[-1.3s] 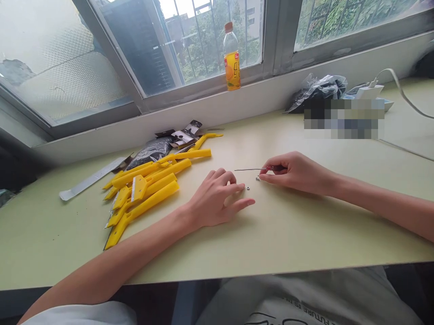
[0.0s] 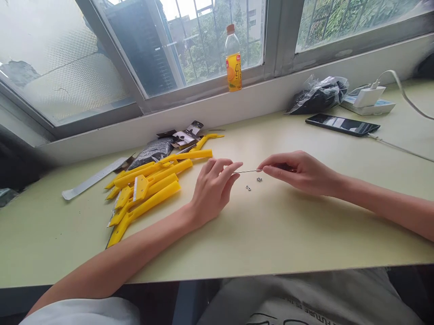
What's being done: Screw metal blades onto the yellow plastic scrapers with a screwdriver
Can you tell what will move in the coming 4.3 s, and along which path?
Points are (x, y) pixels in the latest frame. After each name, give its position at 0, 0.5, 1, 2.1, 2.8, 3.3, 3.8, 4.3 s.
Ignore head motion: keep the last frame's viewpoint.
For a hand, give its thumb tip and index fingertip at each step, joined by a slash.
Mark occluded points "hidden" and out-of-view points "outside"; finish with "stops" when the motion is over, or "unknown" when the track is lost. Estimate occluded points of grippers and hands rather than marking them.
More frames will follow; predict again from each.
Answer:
thin metal screwdriver: (258, 171) (259, 177) (260, 178) (261, 182) (261, 180) (259, 176) (258, 179) (258, 181)
small silver screw: (249, 189) (249, 189) (249, 189) (249, 189) (247, 188) (241, 190) stops
left hand: (238, 177)/(244, 165) (240, 179)/(242, 183) (243, 186)/(244, 189) (246, 190)/(244, 194) (244, 187)/(241, 192) (240, 178)/(237, 187) (240, 182)/(236, 189) (240, 182)/(235, 190)
right hand: (266, 170)/(260, 174) (267, 177)/(260, 179) (269, 180)/(258, 178) (270, 180)/(258, 181) (270, 179)/(267, 180) (270, 175)/(267, 175) (270, 179)/(267, 179) (270, 180)/(267, 181)

